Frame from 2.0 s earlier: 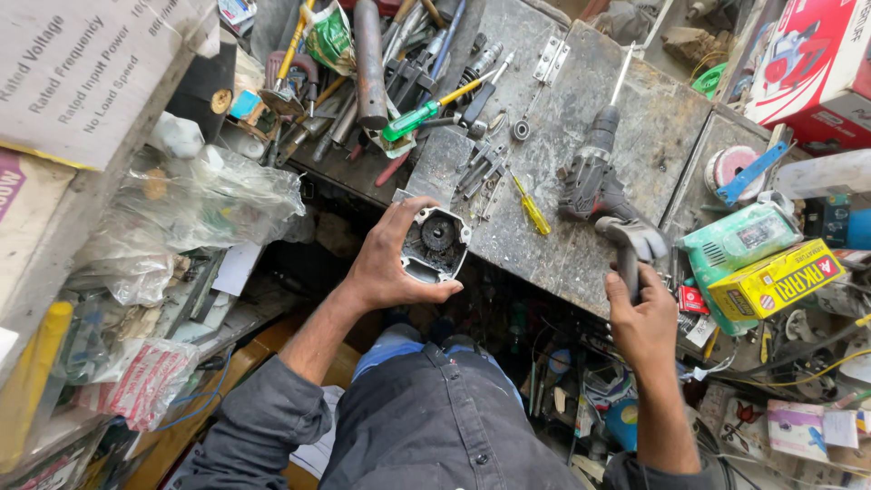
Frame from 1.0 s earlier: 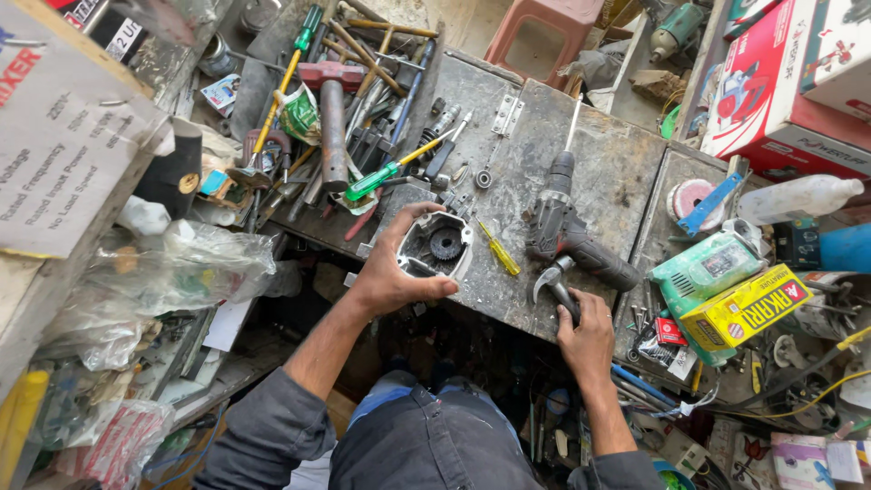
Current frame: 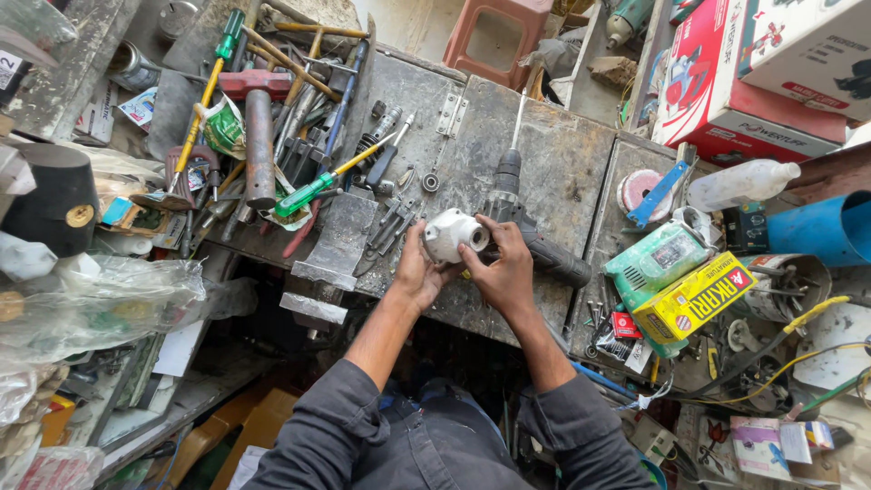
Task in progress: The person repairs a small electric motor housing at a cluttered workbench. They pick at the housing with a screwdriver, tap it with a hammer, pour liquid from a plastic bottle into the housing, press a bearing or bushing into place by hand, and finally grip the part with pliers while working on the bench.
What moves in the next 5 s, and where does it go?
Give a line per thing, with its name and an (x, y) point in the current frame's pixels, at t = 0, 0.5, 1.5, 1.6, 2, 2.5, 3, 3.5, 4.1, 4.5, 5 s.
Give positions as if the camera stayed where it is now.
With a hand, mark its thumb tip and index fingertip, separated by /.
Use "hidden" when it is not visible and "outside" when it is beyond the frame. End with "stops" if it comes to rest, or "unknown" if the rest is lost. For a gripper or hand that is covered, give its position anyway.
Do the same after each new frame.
white metal gear housing: (453, 237) (531, 198) (536, 230) (535, 229) (532, 232) (532, 256) (512, 276) (504, 281) (501, 278) (503, 287) (504, 307)
dark round gear: (454, 232) (475, 225) (474, 222) (474, 226) (469, 228) (456, 220) stops
left hand: (420, 220)/(457, 219) (427, 250)/(435, 257) (480, 235)/(478, 219) (474, 238)/(483, 222) (472, 240)/(475, 221) (457, 239)/(448, 201) (524, 326)/(499, 225) (519, 325)/(494, 242) (519, 324)/(489, 242) (518, 336)/(494, 249) (502, 355)/(506, 265)
right hand: (462, 247)/(478, 216) (555, 210)/(541, 198) (564, 245)/(543, 235) (563, 245)/(543, 234) (560, 249)/(540, 239) (549, 266)/(528, 248) (526, 275)/(502, 261) (510, 283)/(487, 268) (504, 286)/(479, 271) (515, 280)/(487, 271) (527, 286)/(492, 283)

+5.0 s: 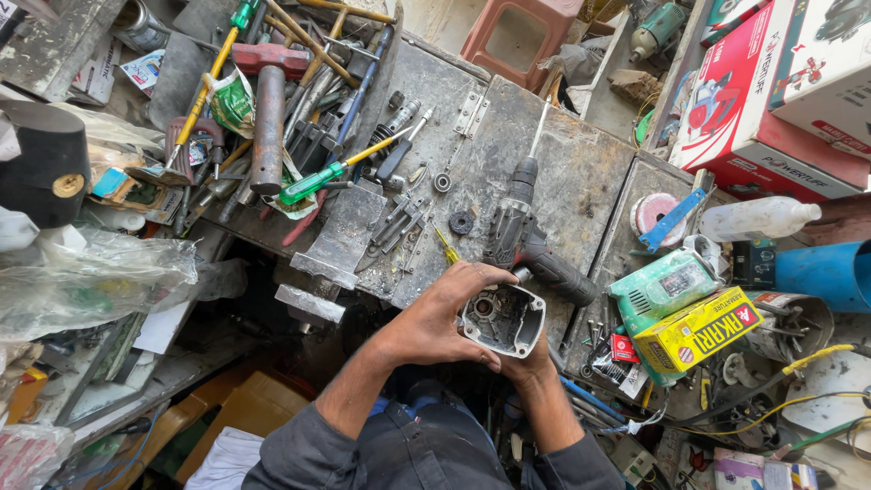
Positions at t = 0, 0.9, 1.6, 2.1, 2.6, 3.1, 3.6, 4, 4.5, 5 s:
white metal gear housing: (502, 318) (473, 266) (476, 248) (474, 246) (472, 244) (474, 196) (477, 181) stops
left hand: (498, 371)/(512, 279) (450, 264)/(474, 236) (457, 240)/(475, 225) (447, 226)/(482, 231) (443, 211)/(483, 230) (379, 259)/(368, 239) (358, 221)/(336, 204) (342, 220)/(326, 207) stops
right hand: (525, 298)/(490, 291) (473, 328)/(484, 282) (477, 316)/(473, 269) (467, 324)/(478, 272) (467, 288)/(495, 243) (485, 218)/(487, 183) (494, 196)/(490, 160) (485, 195)/(486, 160) (477, 197)/(480, 159) (470, 203)/(483, 156)

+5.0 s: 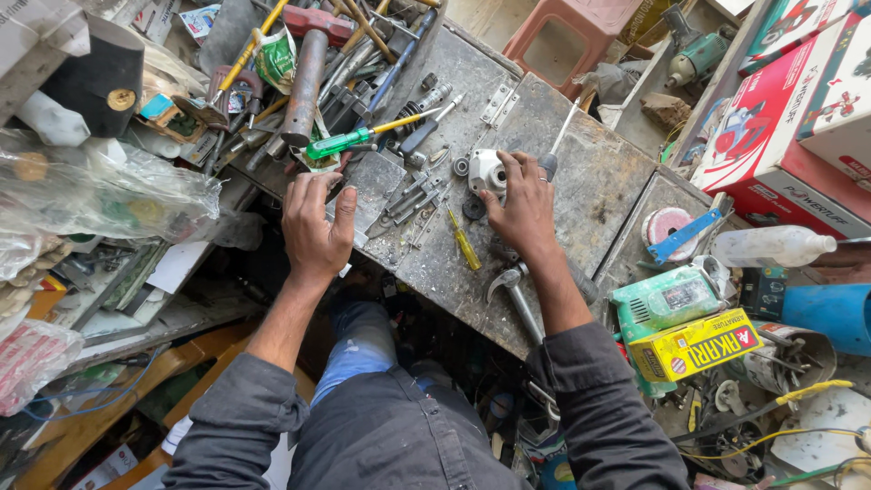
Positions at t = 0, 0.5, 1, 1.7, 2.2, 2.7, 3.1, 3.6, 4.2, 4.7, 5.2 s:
white metal gear housing: (489, 171) (488, 172) (488, 172) (488, 172) (488, 172) (488, 172) (488, 172) (488, 172) (488, 172) (488, 172) (471, 178)
short steel spindle shaft: hidden hidden hidden hidden hidden (473, 283) (478, 223) stops
left hand: (353, 190)/(339, 177) (357, 189)/(341, 178) (369, 200)/(347, 178) (367, 221)/(343, 174) (375, 219)/(345, 177) (380, 216)/(351, 177) (375, 217)/(348, 180) (389, 246)/(371, 203) (453, 246)/(443, 202) (466, 215)/(442, 150) (460, 216)/(442, 158)
right hand: (484, 197)/(503, 152) (474, 235)/(485, 206) (430, 318)/(429, 317) (432, 286)/(435, 286) (421, 322)/(423, 320) (483, 310)/(489, 307) (469, 244)/(478, 241) (527, 290)/(536, 287) (647, 334)/(661, 330) (742, 348)/(754, 343) (762, 303)/(773, 298)

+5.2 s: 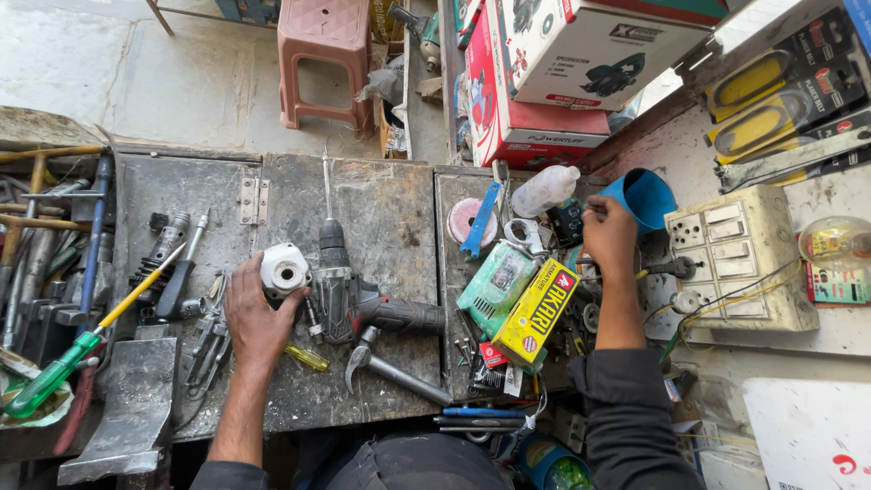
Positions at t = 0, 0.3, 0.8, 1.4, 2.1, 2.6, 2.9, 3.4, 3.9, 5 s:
small black and teal box: (569, 220) (563, 213) (608, 188) (401, 276) (387, 310) (378, 311) (389, 271) (391, 124) hidden (348, 143)
left hand: (311, 294)/(257, 255) (317, 294)/(261, 256) (322, 290)/(260, 250) (405, 284)/(414, 265) (389, 302)/(385, 289) (385, 316)/(365, 288) (370, 308)/(327, 260) (329, 309)/(286, 282) (306, 303)/(273, 279) (319, 291)/(265, 256)
right hand: (585, 209)/(590, 199) (551, 223)/(575, 194) (591, 207)/(635, 181) (419, 262)/(429, 231) (422, 268)/(387, 272) (424, 256)/(405, 253) (429, 281)/(426, 245) (429, 124)/(455, 73) (601, 186)/(601, 176) (559, 196)/(554, 176)

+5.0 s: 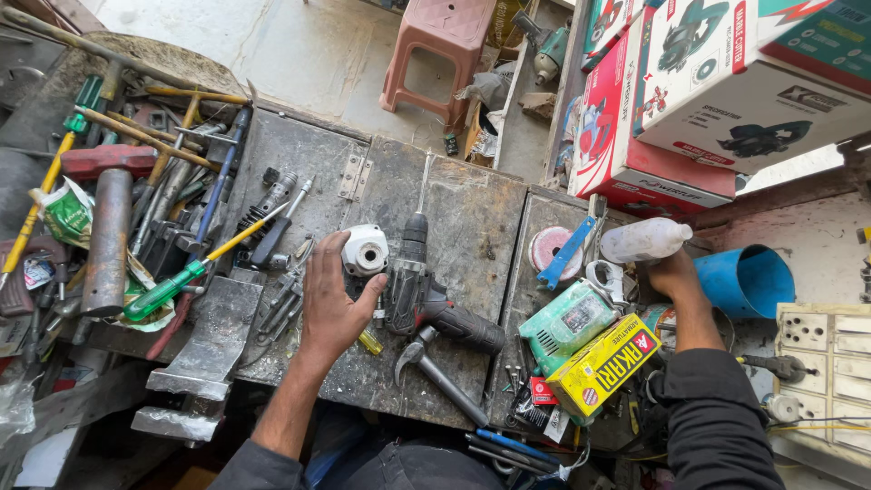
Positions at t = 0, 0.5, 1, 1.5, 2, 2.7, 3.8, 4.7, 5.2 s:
white metal gear housing: (365, 249) (365, 249) (365, 249) (365, 249) (370, 243) (350, 345) (365, 346) (374, 342) (374, 343)
translucent white plastic bottle: (644, 241) (644, 241) (644, 241) (643, 242) (668, 234) (479, 321) (346, 402) (336, 392) (332, 386)
left hand: (383, 278)/(345, 232) (385, 285)/(349, 235) (358, 309)/(324, 264) (378, 287)/(345, 242) (397, 256)/(374, 224) (353, 367)/(362, 327) (393, 357)/(381, 322) (404, 354)/(391, 319) (404, 355)/(390, 318)
right hand: (639, 249)/(639, 227) (652, 279)/(684, 268) (667, 273)/(694, 260) (627, 241)/(649, 221) (659, 224)/(688, 208) (535, 285)/(566, 230) (447, 371)/(434, 322) (456, 359)/(436, 315) (449, 354)/(431, 306)

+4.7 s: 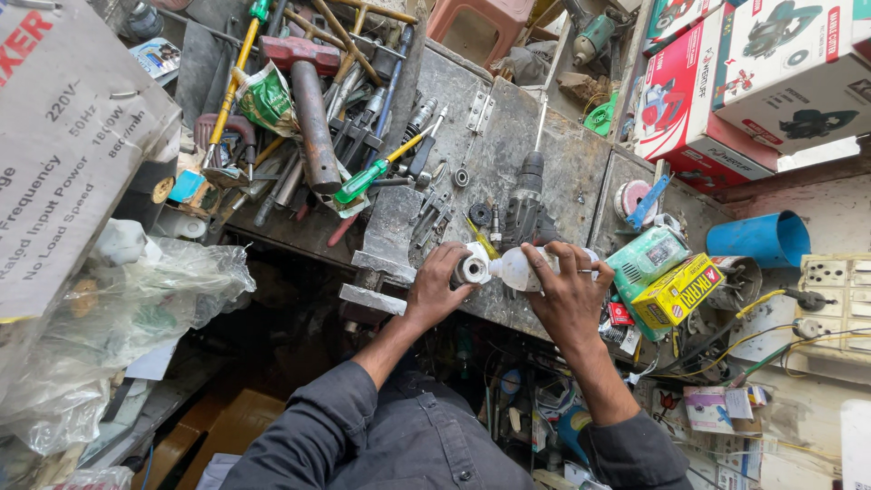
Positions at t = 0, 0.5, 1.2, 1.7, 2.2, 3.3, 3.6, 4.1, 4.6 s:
translucent white plastic bottle: (539, 267) (535, 260) (530, 261) (528, 267) (540, 276) (525, 262) (529, 259) (531, 256) (582, 211)
left hand: (477, 287)/(469, 254) (476, 288)/(467, 253) (479, 288)/(468, 252) (481, 287)/(471, 251) (480, 285)/(471, 251) (488, 286)/(478, 251) (488, 287)/(478, 251) (479, 287)/(471, 252) (457, 289)/(449, 253)
right hand: (531, 291)/(526, 247) (525, 286)/(523, 239) (532, 284)/(515, 239) (528, 288)/(513, 247) (538, 296)/(527, 254) (527, 284)/(515, 240) (528, 280)/(518, 236) (521, 283)/(540, 234) (566, 212)/(598, 193)

